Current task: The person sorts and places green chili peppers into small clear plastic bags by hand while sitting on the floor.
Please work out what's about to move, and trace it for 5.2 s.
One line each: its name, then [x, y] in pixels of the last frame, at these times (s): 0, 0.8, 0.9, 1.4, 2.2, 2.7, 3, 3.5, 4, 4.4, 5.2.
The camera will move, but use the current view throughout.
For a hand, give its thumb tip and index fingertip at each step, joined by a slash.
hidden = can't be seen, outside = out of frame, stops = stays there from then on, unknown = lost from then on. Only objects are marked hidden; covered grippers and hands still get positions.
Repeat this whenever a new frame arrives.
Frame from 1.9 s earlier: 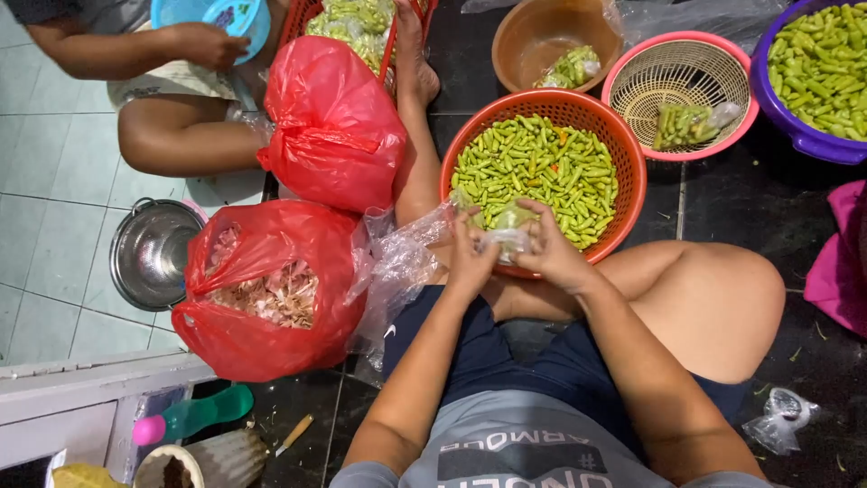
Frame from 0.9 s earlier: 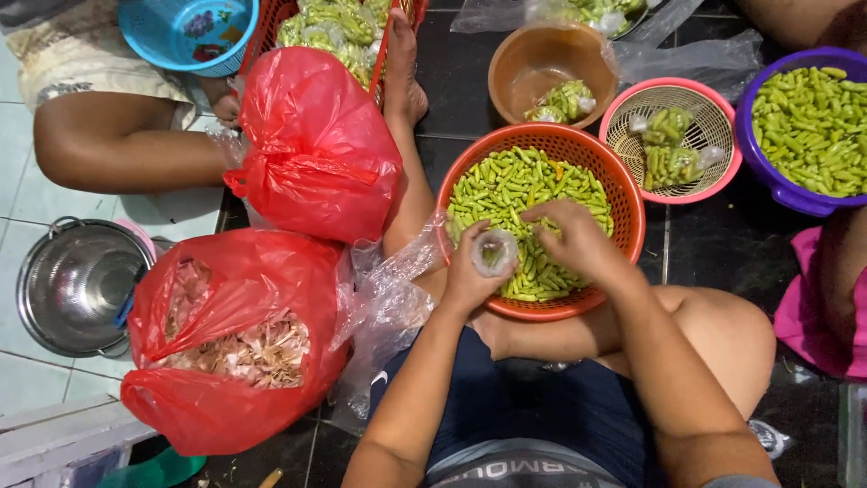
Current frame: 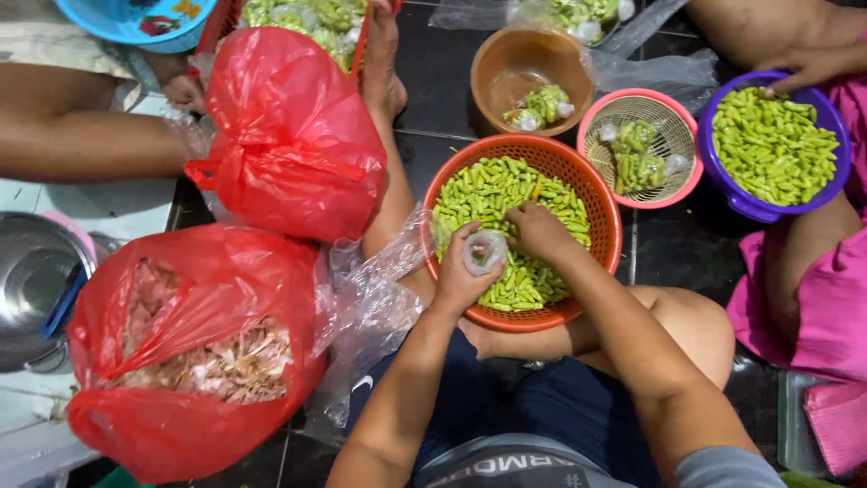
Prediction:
handful of green chili peppers: hidden hidden hidden hidden hidden hidden [550, 230] [495, 257] [480, 254] hidden hidden
left hand: [504, 264]/[476, 223] [507, 275]/[483, 219] [512, 268]/[482, 218] [514, 270]/[480, 217] [510, 268]/[478, 220] [511, 267]/[477, 219] [509, 268]/[475, 218] [512, 281]/[479, 219] [508, 273]/[467, 216] [507, 270]/[475, 222] [484, 266]/[497, 233]
right hand: [508, 240]/[509, 221] [507, 271]/[490, 244] [502, 269]/[483, 239] [497, 251]/[479, 248] [512, 259]/[530, 219] [545, 250]/[538, 231] [542, 245]/[542, 227] [506, 267]/[488, 245] [497, 257]/[477, 222] [506, 256]/[504, 204] [502, 246]/[501, 246]

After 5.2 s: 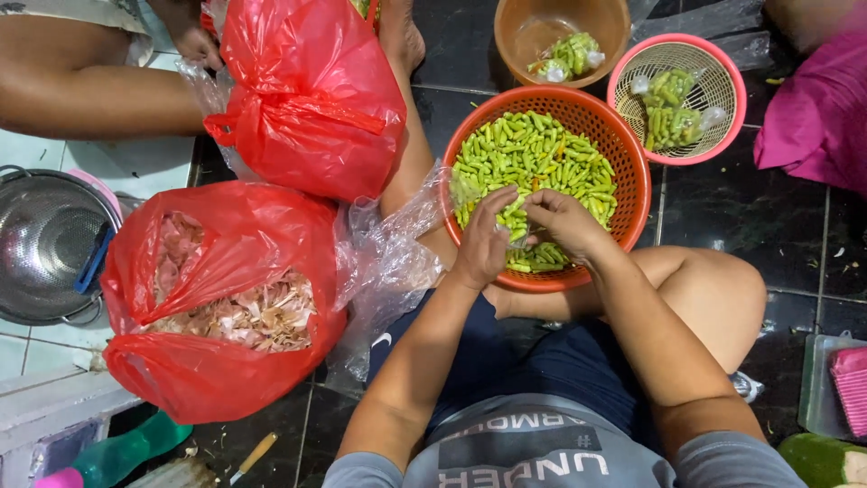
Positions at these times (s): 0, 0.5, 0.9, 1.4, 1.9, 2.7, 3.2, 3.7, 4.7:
small clear plastic bag: [515, 222] [522, 220] [517, 217] [521, 212] [564, 209] [537, 230] [582, 272] [574, 250] [577, 262]
left hand: [503, 224]/[517, 192] [518, 210]/[520, 205] [483, 219]/[480, 202] [491, 209]/[479, 195] [535, 183]/[531, 163] [496, 183]/[529, 185] [554, 294]/[599, 207] [548, 277]/[526, 177] [549, 256]/[566, 219]
right hand: [522, 207]/[521, 208] [525, 197]/[528, 197] [528, 199]/[530, 197] [540, 203]/[544, 204] [526, 210]/[528, 176] [521, 215]/[511, 203] [532, 225]/[529, 209] [541, 253]/[551, 239] [538, 238]/[547, 225]

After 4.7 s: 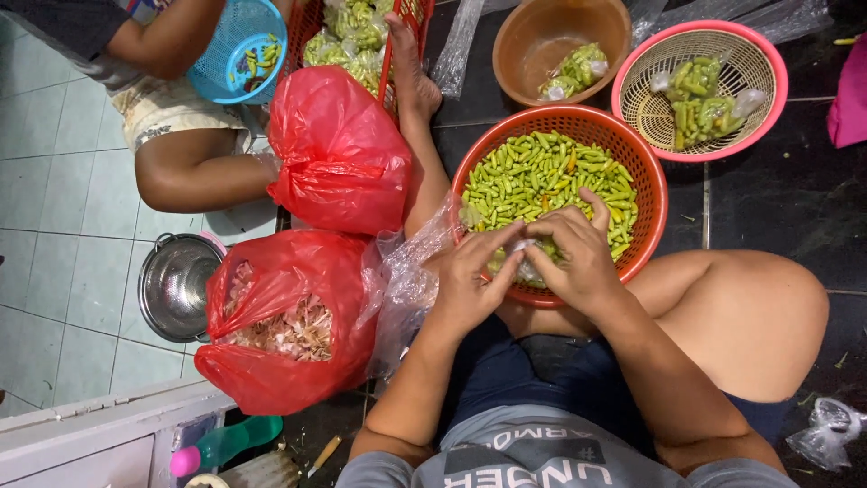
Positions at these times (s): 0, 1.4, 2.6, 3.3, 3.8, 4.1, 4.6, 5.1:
small clear plastic bag: [530, 260] [510, 207] [578, 61] stops
small clear plastic bag: hidden hidden [442, 203] [521, 221] [531, 246] [523, 232] [519, 239] [529, 245]
left hand: [523, 258]/[523, 223] [510, 264]/[497, 223] [357, 195]/[350, 165] [526, 260]/[513, 235] [526, 256]/[520, 262] [512, 254]/[494, 249] [515, 272]/[500, 249] [506, 263]/[503, 245]
right hand: [526, 244]/[527, 230] [517, 186]/[522, 175] [481, 276]/[480, 269] [522, 253]/[521, 239] [543, 219]/[537, 230] [521, 254]/[526, 252] [525, 254]/[531, 248] [542, 258]/[550, 217]

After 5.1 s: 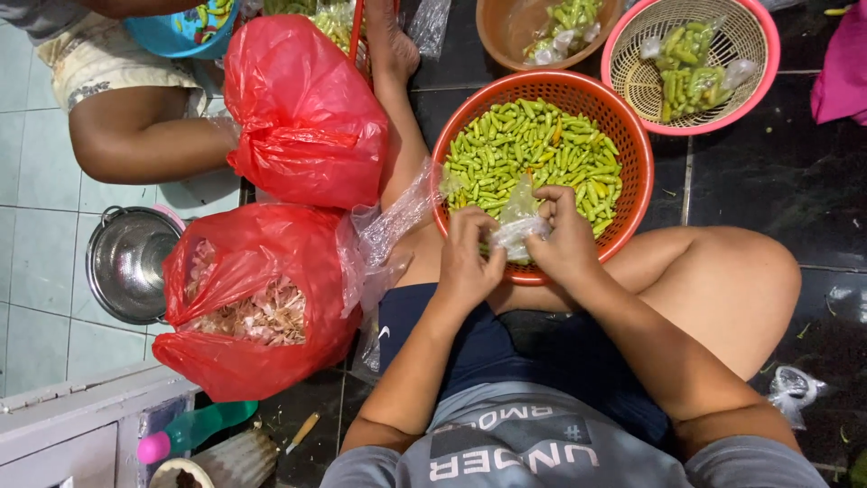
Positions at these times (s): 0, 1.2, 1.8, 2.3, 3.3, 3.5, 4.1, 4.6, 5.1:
small clear plastic bag: [519, 226] [487, 221] [483, 210] [504, 211] [505, 210] [499, 204] [485, 203] [494, 207] [497, 209]
handful of green chili peppers: hidden hidden hidden hidden hidden hidden hidden [576, 206] [497, 200]
left hand: [495, 246]/[494, 228] [516, 241]/[480, 194] [516, 229]/[468, 181] [526, 232]/[491, 184] [532, 227]/[492, 186] [523, 220]/[485, 181] [513, 210]/[467, 191] [520, 217]/[479, 194] [523, 221]/[483, 189]
right hand: [531, 240]/[541, 196] [535, 211]/[534, 189] [521, 242]/[530, 184] [547, 224]/[541, 197] [484, 213]/[477, 204] [513, 190]/[497, 176] [567, 247]/[563, 200] [577, 219]/[574, 201] [498, 213]/[491, 195]

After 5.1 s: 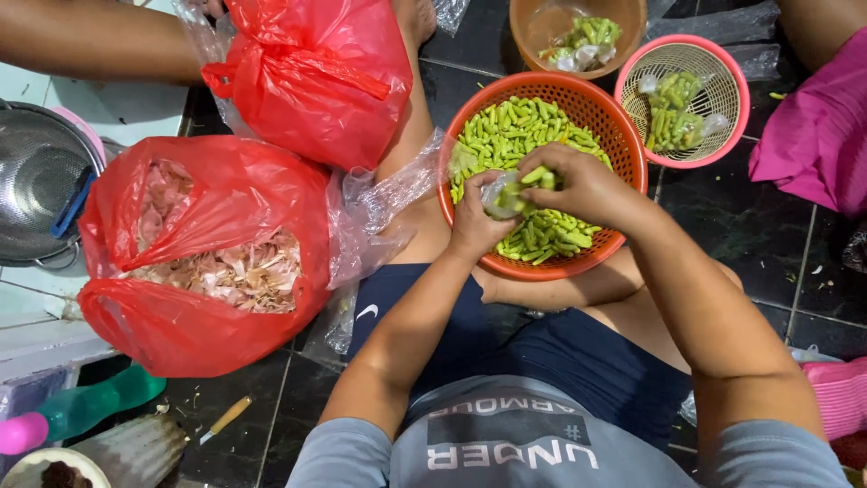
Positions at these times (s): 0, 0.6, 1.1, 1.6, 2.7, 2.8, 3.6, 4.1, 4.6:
small clear plastic bag: [501, 197] [500, 194] [494, 190] [495, 188] [497, 190] [498, 190] [496, 187] [500, 191] [528, 182]
handful of green chili peppers: [530, 184] [506, 194] hidden hidden hidden hidden hidden hidden hidden
left hand: [526, 213]/[490, 174] [525, 208]/[482, 160] [521, 207]/[480, 159] [519, 198]/[473, 158] [522, 203]/[482, 156] [523, 203]/[483, 155] [522, 205]/[479, 155] [509, 189]/[503, 163] [499, 181]/[497, 169]
right hand: [529, 197]/[522, 178] [518, 193]/[506, 176] [511, 195]/[506, 181] [551, 232]/[546, 190] [528, 201]/[522, 171] [522, 204]/[511, 174] [516, 175]/[502, 162] [520, 191]/[520, 181] [558, 173]/[562, 161]

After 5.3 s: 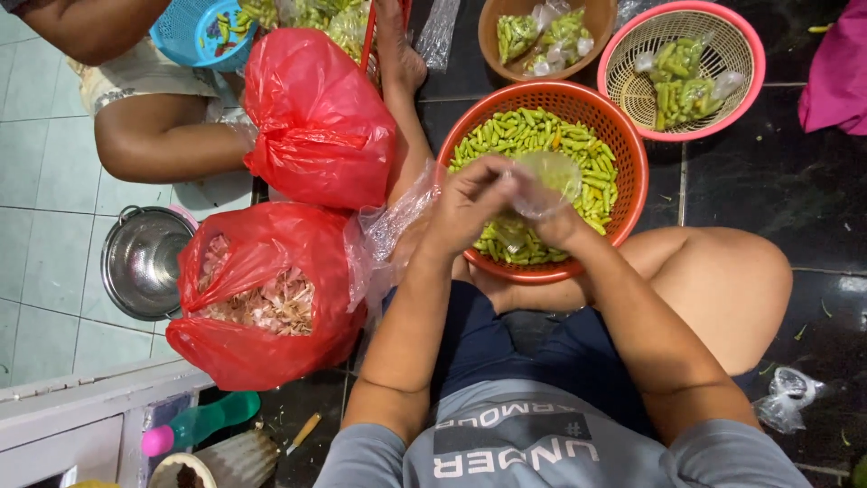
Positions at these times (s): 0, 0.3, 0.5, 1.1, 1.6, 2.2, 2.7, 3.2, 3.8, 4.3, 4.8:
small clear plastic bag: [532, 198] [544, 191] [546, 189] [482, 203] [524, 263] [504, 241] [492, 237] [505, 236] [505, 232] [509, 231] [495, 198]
left hand: [513, 182]/[521, 172] [513, 234]/[508, 196] [515, 226]/[494, 201] [459, 180]/[496, 171] [490, 272]/[511, 204] [478, 230]/[451, 188] [477, 230]/[433, 169] [493, 229]/[461, 187] [511, 236]/[510, 200] [494, 229]/[490, 202] [479, 238]/[483, 212]
right hand: [515, 206]/[508, 189] [537, 174]/[521, 182] [545, 166]/[532, 169] [484, 255]/[474, 207] [498, 226]/[495, 225] [490, 232]/[501, 222] [501, 231]/[499, 192] [499, 214]/[498, 200] [512, 212]/[515, 210] [504, 213]/[512, 192] [506, 168]/[521, 153]

